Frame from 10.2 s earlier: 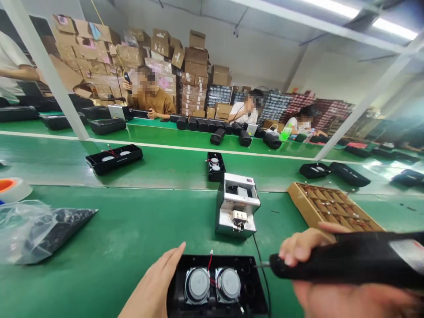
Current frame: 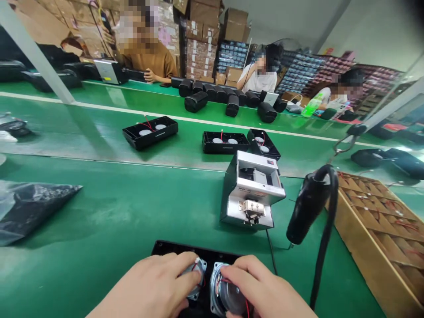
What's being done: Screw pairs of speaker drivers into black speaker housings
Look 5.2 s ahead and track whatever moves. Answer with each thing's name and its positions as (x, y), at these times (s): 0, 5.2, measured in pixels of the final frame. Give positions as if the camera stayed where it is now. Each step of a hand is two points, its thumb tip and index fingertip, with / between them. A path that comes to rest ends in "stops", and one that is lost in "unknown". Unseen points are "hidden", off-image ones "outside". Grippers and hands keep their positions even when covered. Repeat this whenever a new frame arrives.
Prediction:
black electric screwdriver: (309, 205) (331, 167)
round silver speaker driver: (230, 291) (215, 270)
right hand: (237, 311)/(217, 278) (332, 182)/(286, 154)

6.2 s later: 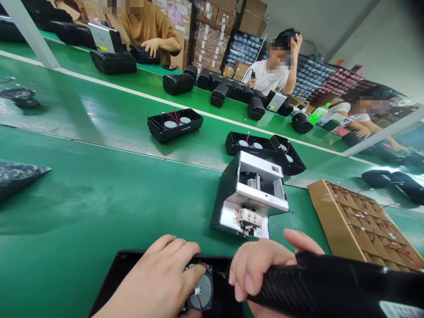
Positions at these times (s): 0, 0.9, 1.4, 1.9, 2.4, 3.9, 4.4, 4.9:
black electric screwdriver: hidden hidden (292, 284) (419, 223) (386, 214) outside hidden hidden
black speaker housing: (171, 286) (167, 289) (171, 288) (168, 277) (169, 281) (169, 294) (170, 296) (169, 288)
left hand: (201, 314)/(204, 279) (195, 305)/(207, 281) (193, 299)/(208, 279) (182, 304)/(203, 274) (187, 303)/(204, 272) (196, 305)/(210, 279) (193, 308)/(207, 277) (193, 309)/(207, 277)

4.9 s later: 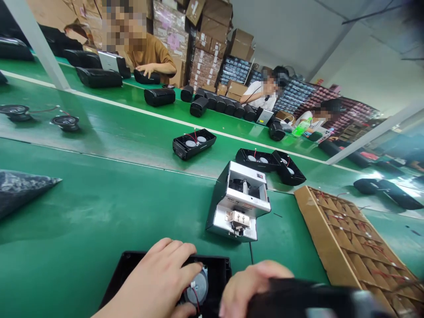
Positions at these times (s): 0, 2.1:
left hand: (191, 303)/(204, 275) outside/(145, 245)

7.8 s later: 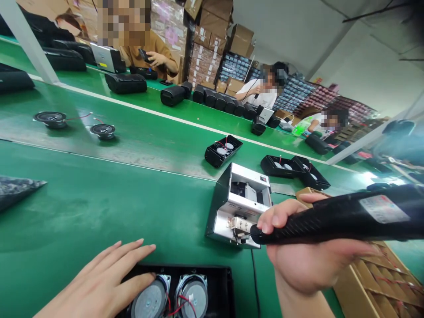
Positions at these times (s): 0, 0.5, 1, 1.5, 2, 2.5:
black electric screwdriver: (344, 218) (322, 255) (236, 272) (207, 260) (205, 251) (240, 257)
black speaker housing: hidden (175, 299) (167, 305) (165, 306) (163, 309) (166, 307)
right hand: (406, 248)/(302, 200) (378, 252)/(297, 201) (225, 268)/(199, 240) (212, 310)/(181, 232) (208, 303)/(175, 244) (255, 312)/(201, 229)

